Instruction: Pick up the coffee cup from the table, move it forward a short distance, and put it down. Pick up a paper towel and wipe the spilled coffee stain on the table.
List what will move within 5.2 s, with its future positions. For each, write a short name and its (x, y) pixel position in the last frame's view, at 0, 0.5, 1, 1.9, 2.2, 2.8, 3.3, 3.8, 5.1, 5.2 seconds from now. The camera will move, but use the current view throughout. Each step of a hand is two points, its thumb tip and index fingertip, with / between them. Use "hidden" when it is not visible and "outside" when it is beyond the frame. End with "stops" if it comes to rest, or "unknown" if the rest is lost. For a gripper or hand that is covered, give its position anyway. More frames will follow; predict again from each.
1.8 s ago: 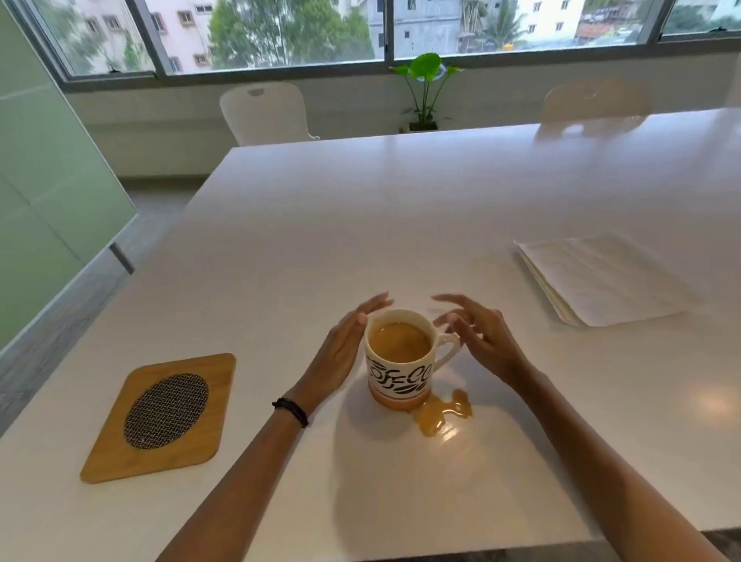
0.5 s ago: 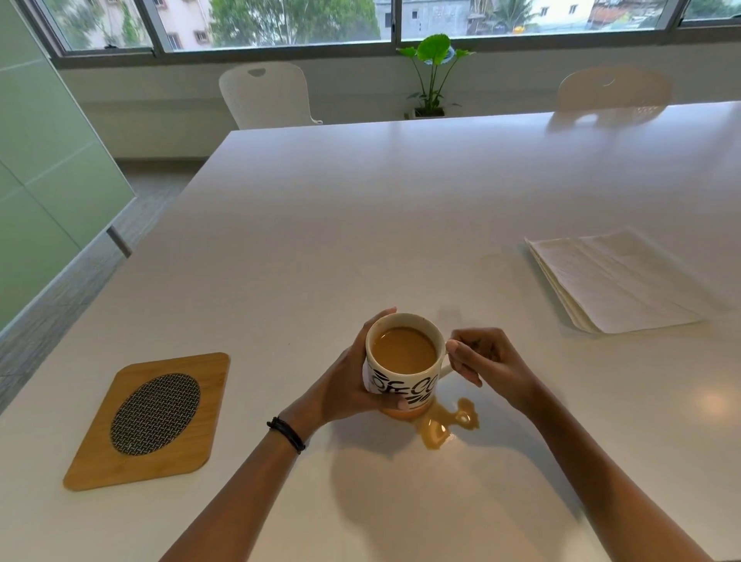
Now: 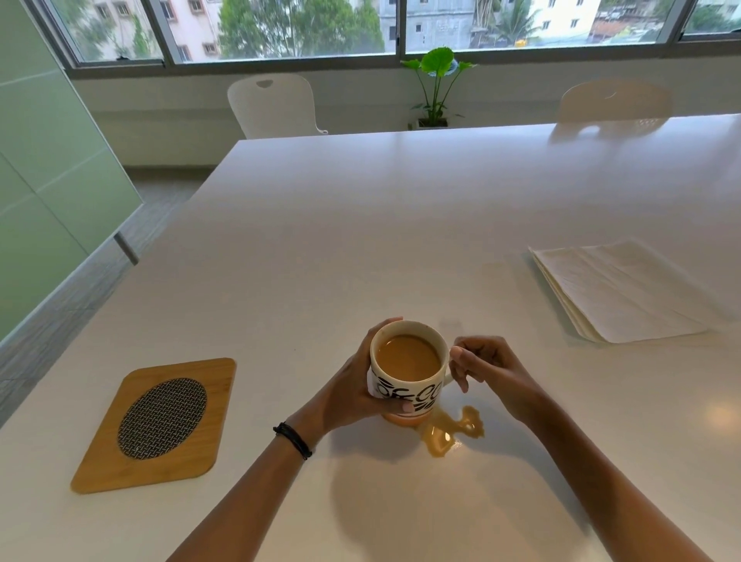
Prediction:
white and orange coffee mug: (408, 374) (410, 366) (435, 315) (478, 228) (476, 226) (473, 230) (474, 232) (473, 236) stops
left hand: (422, 395)/(405, 319) (426, 389)/(405, 316) (440, 337)/(434, 271) (474, 250)/(476, 202) (471, 250)/(473, 205) (470, 257)/(469, 212) (472, 258)/(470, 214) (469, 256)/(460, 216) (371, 298)/(374, 288) (371, 299)/(374, 288)
right hand: (446, 346)/(446, 373) (456, 336)/(447, 360) (476, 295)/(470, 324) (513, 215)/(501, 229) (510, 216)/(499, 230) (506, 222)/(495, 237) (507, 224)/(495, 237) (564, 231)/(550, 230) (567, 298)/(567, 285) (570, 296)/(569, 288)

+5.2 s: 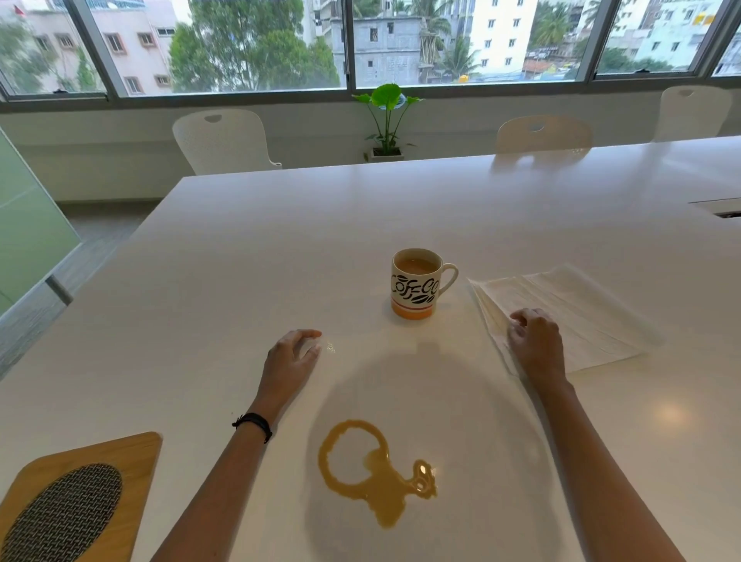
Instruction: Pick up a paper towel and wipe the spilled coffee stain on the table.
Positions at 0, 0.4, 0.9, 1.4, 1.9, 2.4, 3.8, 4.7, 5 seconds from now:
white paper towel sheet: (566, 316) (551, 307) (496, 252) (386, 339) (372, 359) (373, 346) (366, 437) (406, 446) (400, 476)
left hand: (318, 347)/(321, 335) (314, 341)/(322, 329) (374, 353)/(380, 331) (350, 327)/(381, 326) (346, 333)/(358, 323) (351, 335)/(369, 322) (290, 377)/(294, 355) (295, 381)/(298, 357) (296, 384)/(299, 357)
right hand: (515, 328)/(513, 319) (548, 304)/(547, 301) (519, 267)/(510, 266) (419, 303)/(411, 299) (394, 337)/(393, 320) (376, 342)/(378, 318) (354, 467)/(321, 444) (384, 472)/(359, 435) (374, 520)/(349, 464)

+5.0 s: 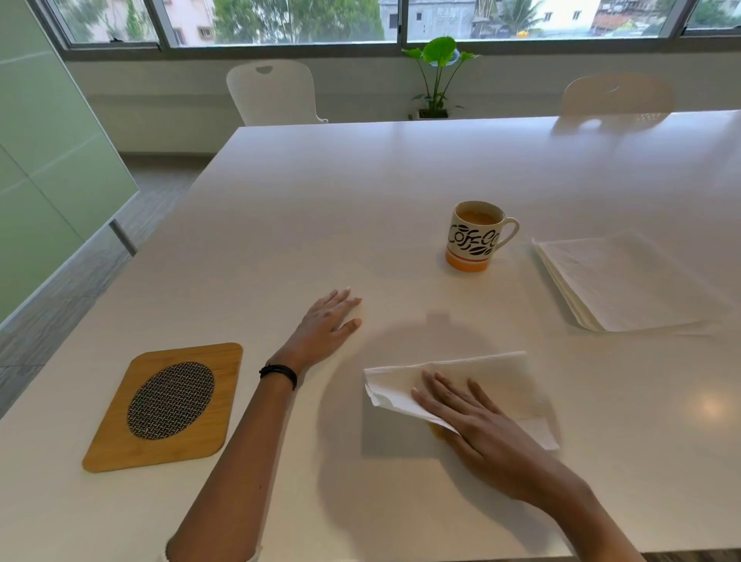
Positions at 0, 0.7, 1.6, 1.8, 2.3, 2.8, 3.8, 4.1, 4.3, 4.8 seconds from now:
white paper towel sheet: (460, 395) (436, 408) (429, 425) (431, 425) (429, 424) (430, 430) (475, 344) (474, 337) (472, 335) (452, 311)
left hand: (358, 317)/(359, 295) (358, 316)/(360, 295) (357, 316)/(360, 296) (358, 316)/(360, 296) (358, 316)/(360, 296) (359, 316)/(360, 296) (404, 306)/(418, 300) (418, 301)/(433, 289) (415, 312)/(426, 288) (407, 304)/(410, 276)
right hand: (437, 425)/(411, 382) (421, 428)/(395, 399) (413, 458)/(391, 408) (410, 460)/(385, 411) (410, 465)/(418, 380) (391, 468)/(372, 420) (505, 315)/(472, 329) (507, 297)/(476, 307) (502, 293)/(476, 303) (472, 320)/(466, 280)

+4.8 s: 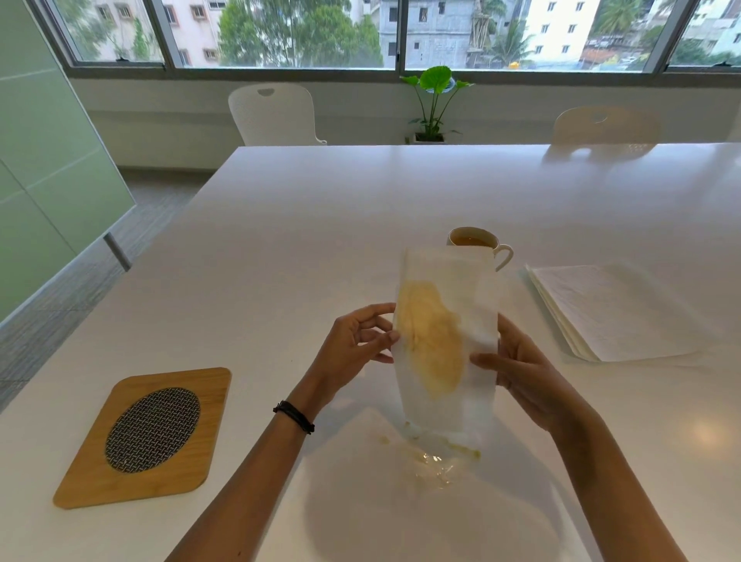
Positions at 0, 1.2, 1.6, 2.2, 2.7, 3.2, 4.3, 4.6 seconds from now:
white paper towel sheet: (446, 341) (443, 350) (441, 360) (415, 406) (396, 437) (477, 455) (522, 471) (502, 461)
left hand: (401, 332)/(404, 304) (396, 328)/(399, 313) (398, 333)/(393, 325) (351, 330)/(356, 320) (351, 342)/(357, 330) stops
right hand: (466, 352)/(460, 309) (505, 336)/(465, 302) (436, 359)/(433, 349) (425, 425)/(393, 386) (405, 461)/(366, 422) (479, 474)/(450, 434) (530, 497)/(505, 437) (510, 476)/(488, 426)

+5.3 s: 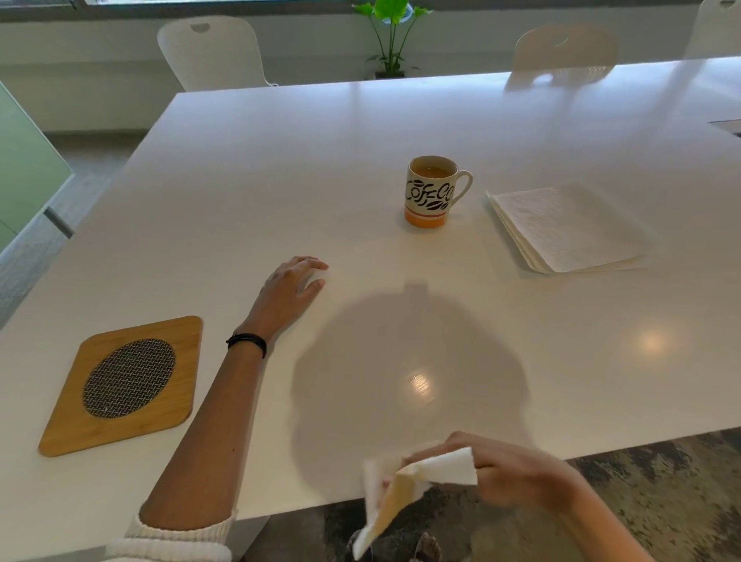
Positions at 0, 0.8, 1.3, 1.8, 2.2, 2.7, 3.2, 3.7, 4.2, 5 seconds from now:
white and orange coffee mug: (431, 192) (431, 192) (431, 192) (431, 191) (430, 191) (431, 190) (428, 176) (429, 160) (428, 152) (433, 153)
white paper towel sheet: (405, 487) (529, 294) (516, 306) (519, 293) (495, 282) (479, 270) (484, 203) (448, 207) (455, 195) (420, 211)
left hand: (321, 280)/(328, 270) (391, 248)/(391, 231) (420, 231)/(397, 194) (453, 209)/(416, 174) (452, 206)/(416, 171) (454, 204)/(421, 171) (448, 186)/(415, 156) (450, 169)/(412, 135) (448, 160)/(413, 127) (452, 158)/(417, 126)
right hand: (434, 463)/(394, 463) (526, 285)/(522, 280) (516, 300)/(511, 288) (530, 290)/(536, 273) (496, 263)/(498, 266) (492, 267)/(485, 255) (483, 212)/(478, 200) (443, 200)/(442, 191) (448, 189)/(451, 182) (407, 198)/(404, 190)

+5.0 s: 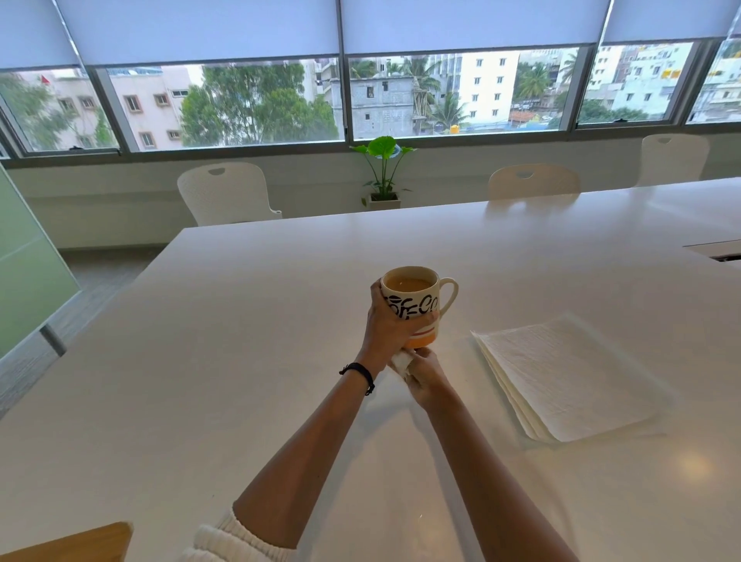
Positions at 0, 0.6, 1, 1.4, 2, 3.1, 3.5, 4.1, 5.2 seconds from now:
white and orange coffee mug: (411, 307) (416, 310) (421, 311) (406, 307) (380, 310) (368, 311) (378, 312) (391, 320) (402, 333)
white paper towel sheet: (403, 363) (452, 360) (427, 362) (425, 365) (444, 325) (399, 371) (418, 360) (403, 406) (468, 372)
left hand: (430, 313)/(393, 280) (438, 320)/(399, 284) (440, 322)/(403, 283) (429, 315)/(389, 281) (406, 317)/(366, 286) (388, 320)/(353, 288) (398, 322)/(363, 288) (410, 331)/(376, 298) (423, 342)/(387, 308)
right hand: (388, 348)/(385, 339) (439, 362)/(430, 351) (416, 339)/(411, 335) (423, 364)/(410, 356) (447, 325)/(440, 314) (412, 371)/(400, 369) (442, 360)/(427, 348) (416, 411)/(394, 410) (472, 369)/(460, 364)

